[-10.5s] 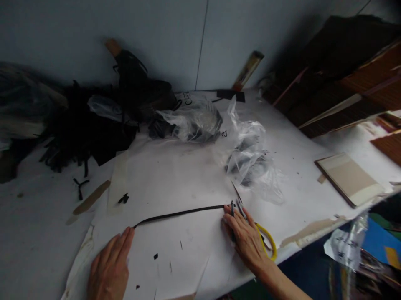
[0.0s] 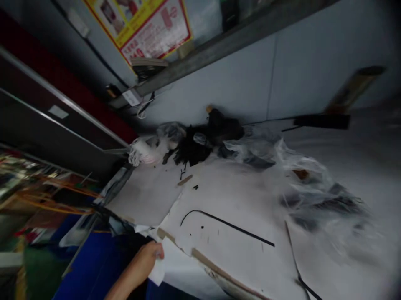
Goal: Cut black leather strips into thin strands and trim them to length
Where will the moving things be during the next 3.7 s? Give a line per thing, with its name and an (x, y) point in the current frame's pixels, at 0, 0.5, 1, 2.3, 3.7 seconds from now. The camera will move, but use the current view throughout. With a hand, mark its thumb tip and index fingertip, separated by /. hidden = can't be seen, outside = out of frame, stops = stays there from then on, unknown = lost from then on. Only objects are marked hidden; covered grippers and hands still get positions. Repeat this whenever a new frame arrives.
long black leather strip: (221, 221) (221, 221) (221, 221) (295, 277) (367, 274)
yellow-handled scissors: hidden hidden (313, 211) (254, 195) (254, 195)
black pen: hidden hidden (304, 204) (400, 292) outside
folded white sheet: (179, 271) (163, 177) (209, 157) (223, 187) (223, 187)
left hand: (156, 253)/(163, 257) (146, 122)/(154, 121) (184, 155)/(189, 150) (282, 272)/(293, 278) (299, 263)/(335, 264)

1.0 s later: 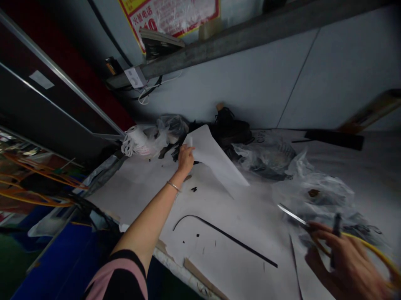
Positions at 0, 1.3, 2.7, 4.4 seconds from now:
long black leather strip: (221, 232) outside outside hidden
yellow-handled scissors: (335, 240) (257, 205) stops
black pen: (336, 235) outside outside hidden
folded white sheet: (214, 158) (229, 196) stops
left hand: (188, 153)/(194, 148) outside (306, 293)/outside outside
right hand: (299, 242)/(299, 232) outside outside unknown

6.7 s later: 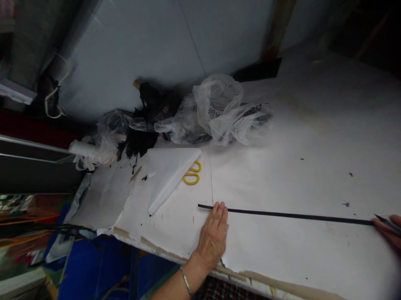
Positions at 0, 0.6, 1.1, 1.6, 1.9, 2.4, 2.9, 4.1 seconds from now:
long black leather strip: (276, 214) (262, 214) (288, 218) (307, 219) (306, 218) (296, 217) (292, 215) (288, 214)
black pen: hidden (395, 233) outside outside outside outside outside outside
left hand: (222, 226)/(227, 209) (217, 222)/(225, 210) (308, 239)/(359, 235) (350, 239)/(396, 234) (357, 236)/(398, 235) (369, 239)/outside (372, 239)/outside (376, 240)/outside

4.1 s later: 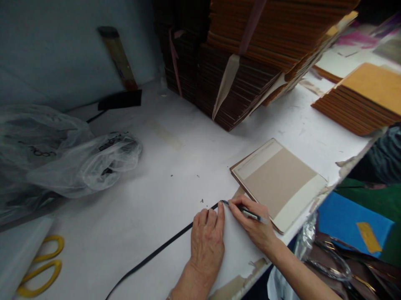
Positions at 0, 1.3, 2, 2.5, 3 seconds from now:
long black leather strip: (162, 247) (161, 248) (159, 249) (152, 255) (141, 264)
black pen: (246, 212) (246, 210) (248, 214) (255, 204) (234, 223)
left hand: (215, 222)/(221, 203) (215, 222)/(221, 203) (215, 222)/(221, 203) (216, 222)/(220, 202) (215, 230)/(214, 213)
right hand: (230, 204)/(229, 208) (230, 204)/(228, 205) (233, 205)/(234, 213) (244, 197)/(241, 197) (222, 220)/(216, 210)

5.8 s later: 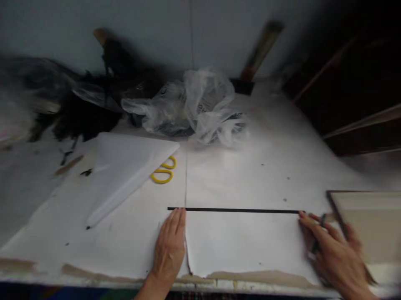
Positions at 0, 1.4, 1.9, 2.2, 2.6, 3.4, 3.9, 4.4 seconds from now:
long black leather strip: (235, 210) (238, 211) (235, 212) (226, 215) (219, 217) (204, 218) stops
black pen: (318, 233) hidden hidden hidden (178, 212) (170, 216) stops
left hand: (177, 229)/(189, 211) (176, 228)/(187, 210) (178, 230)/(182, 211) (177, 231)/(180, 212) (178, 231)/(178, 212) (178, 230)/(176, 211) stops

